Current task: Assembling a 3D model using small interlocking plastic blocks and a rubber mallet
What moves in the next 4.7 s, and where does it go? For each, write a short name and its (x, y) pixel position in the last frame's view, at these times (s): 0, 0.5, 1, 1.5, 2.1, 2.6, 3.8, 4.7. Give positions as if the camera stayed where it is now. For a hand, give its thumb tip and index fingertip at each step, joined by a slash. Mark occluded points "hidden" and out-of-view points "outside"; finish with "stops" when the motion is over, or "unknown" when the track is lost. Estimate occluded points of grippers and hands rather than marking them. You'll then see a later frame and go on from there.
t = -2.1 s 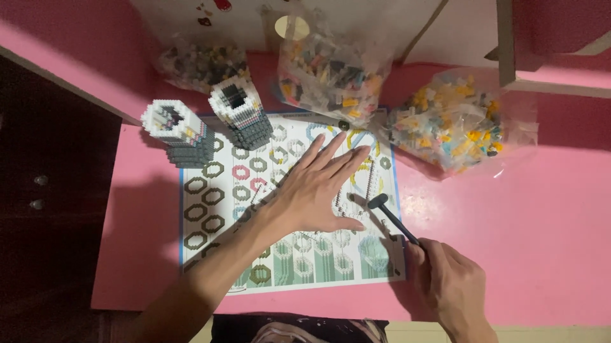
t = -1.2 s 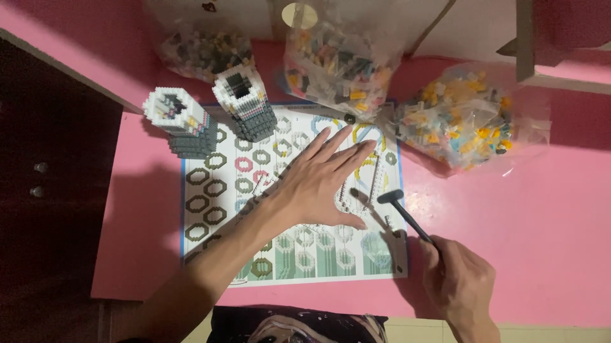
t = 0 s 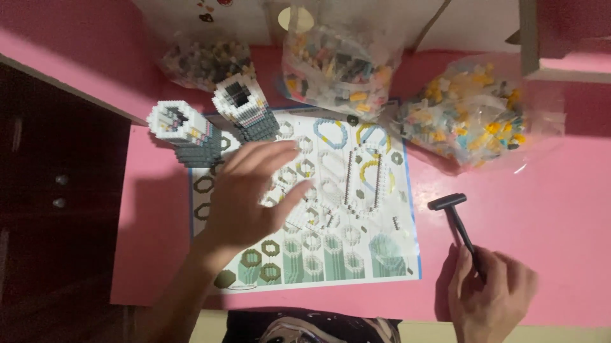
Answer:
white oval block ring: (366, 181) (366, 181) (370, 183) (353, 187) (427, 218) (448, 251) (378, 235) (444, 287)
white block plate with two holes: (305, 211) (305, 211) (316, 235) (305, 228) (305, 267) (292, 250) (298, 180) (299, 165)
left hand: (314, 186)/(303, 155) (308, 234)/(282, 173) (301, 228)/(297, 217) (304, 227)/(292, 228) (277, 246)/(284, 244) (288, 231)/(280, 227) (285, 170)/(307, 175) (287, 173)/(305, 170)
right hand: (467, 249)/(478, 249) (343, 194)/(393, 176) (365, 198)/(414, 163) (348, 209)/(378, 164) (417, 236)/(448, 200) (426, 262)/(474, 252) (377, 248)/(399, 240) (423, 291)/(411, 272)

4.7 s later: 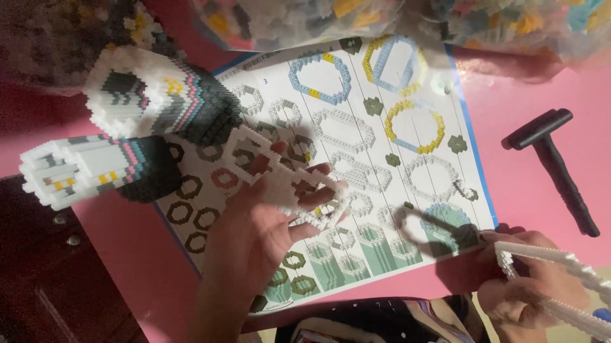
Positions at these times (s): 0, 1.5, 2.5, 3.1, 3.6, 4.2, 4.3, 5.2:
white oval block ring: (559, 284) (552, 261) (357, 196) (337, 210) (337, 214) (335, 212) (338, 210) (265, 225)
white block plate with two holes: (284, 184) (283, 195) (317, 221) (312, 236) (313, 240) (317, 224) (318, 221) (252, 226)
left hand: (274, 184)/(301, 159) (269, 183)/(297, 159) (305, 216)/(319, 218) (288, 233)/(322, 203) (279, 238)/(314, 186) (319, 235)/(308, 231) (318, 233)/(313, 226) (242, 244)/(253, 215)
right hand: (513, 273)/(484, 237) (538, 242)/(495, 253) (424, 221)/(393, 241) (391, 223)/(390, 260) (387, 219)/(392, 265) (377, 221)/(382, 260) (383, 229)/(383, 251) (310, 283)/(319, 298)

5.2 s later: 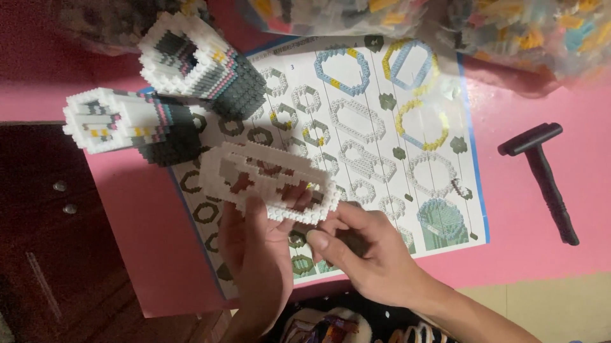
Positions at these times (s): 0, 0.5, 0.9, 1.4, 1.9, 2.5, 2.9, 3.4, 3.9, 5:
white oval block ring: (279, 181) (282, 192) (308, 196) (337, 201) (349, 197) (351, 239) (355, 254) (318, 238) (313, 229) (328, 230)
white block plate with two holes: (264, 185) (265, 201) (289, 212) (317, 236) (335, 229) (338, 255) (336, 270) (310, 256) (305, 255) (320, 240)
left hand: (255, 198)/(266, 176) (260, 217)/(277, 190) (282, 237)/(282, 206) (319, 261)/(314, 271) (317, 245)/(314, 258) (331, 254)/(331, 257) (335, 256)/(316, 287) (303, 255)/(310, 230) (306, 252)/(303, 223) (282, 250)/(305, 261)
right hand: (315, 236)/(321, 253) (323, 246)/(320, 262) (336, 245)/(318, 266) (373, 258)/(345, 245) (412, 249)/(403, 236) (381, 264)/(384, 259) (388, 272)/(383, 274) (355, 260)/(344, 240) (366, 243)/(357, 230) (371, 246)/(369, 247)

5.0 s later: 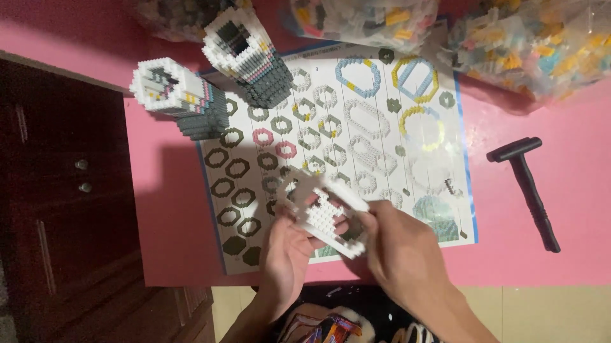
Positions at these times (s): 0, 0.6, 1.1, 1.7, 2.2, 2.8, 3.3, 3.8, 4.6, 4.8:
white oval block ring: (331, 204) (332, 190) (333, 187) (341, 191) (341, 191) (343, 188) (352, 185) (348, 181) (332, 170) (335, 173)
white block plate with two holes: (322, 216) (322, 204) (328, 198) (338, 200) (338, 203) (338, 202) (343, 193) (340, 189) (327, 179) (330, 183)
left hand: (287, 222)/(306, 233) (279, 209)/(315, 182) (320, 205)/(330, 197) (325, 205)/(326, 228) (327, 205)/(340, 202) (330, 203)/(343, 195) (339, 202)/(331, 223) (329, 191)/(324, 211) (311, 182)/(319, 181) (316, 189)/(319, 189)
right hand: (368, 217)/(366, 225) (377, 203)/(370, 201) (363, 198)/(373, 201) (385, 205)/(400, 183) (383, 197)/(378, 182) (375, 202)/(371, 203) (391, 198)/(388, 191) (386, 193)/(380, 193) (393, 189)/(372, 203) (383, 186)/(370, 192)

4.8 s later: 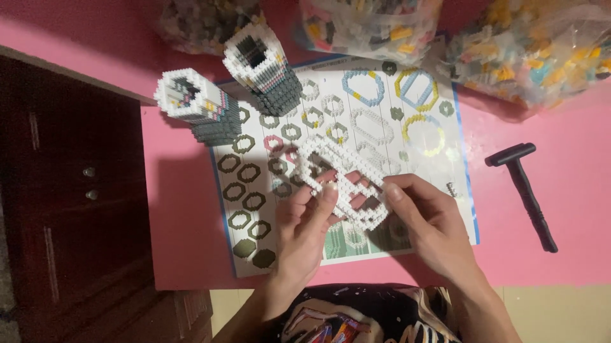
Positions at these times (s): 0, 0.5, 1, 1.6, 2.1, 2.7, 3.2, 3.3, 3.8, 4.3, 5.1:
white oval block ring: (345, 178) (334, 171) (326, 168) (332, 173) (335, 176) (338, 180) (341, 183) (351, 192) (344, 209) (338, 207) (323, 216)
white block plate with two holes: (340, 188) (329, 177) (320, 167) (325, 174) (328, 177) (329, 179) (332, 182) (337, 194) (339, 216) (333, 214) (316, 224)
left hand: (328, 193)/(329, 193) (321, 189)/(303, 175) (318, 187)/(291, 171) (326, 193)/(303, 179) (325, 195)/(307, 182) (327, 196)/(308, 184) (330, 198)/(313, 188) (332, 205)/(318, 196) (327, 224)/(323, 241) (325, 228)/(326, 235) (292, 230)/(273, 241)
right hand: (390, 190)/(377, 196) (378, 181)/(374, 173) (377, 173)/(368, 164) (378, 179)/(370, 173) (382, 183)/(373, 178) (381, 186)/(374, 183) (386, 193)/(376, 193) (386, 204)/(374, 205) (352, 253)/(353, 239) (344, 244)/(342, 243) (337, 249)/(334, 242)

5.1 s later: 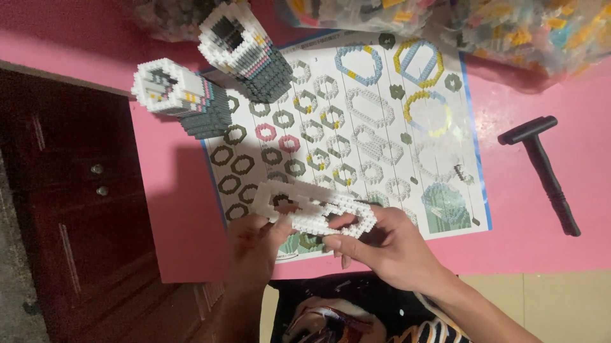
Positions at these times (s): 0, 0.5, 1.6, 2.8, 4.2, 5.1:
white oval block ring: (316, 207) (305, 199) (292, 191) (295, 187) stops
white block plate with two holes: (310, 214) (299, 206) (290, 200) (295, 197) stops
left hand: (286, 222)/(266, 234) (276, 215)/(278, 229) (264, 212)/(274, 225) (271, 211)/(280, 222) (265, 212)/(264, 237) (265, 211)/(275, 230)
right hand: (330, 242)/(328, 234) (335, 244)/(348, 200) (349, 219)/(337, 222) (354, 193)/(349, 178) (347, 215)/(355, 198) (351, 207)/(361, 190)

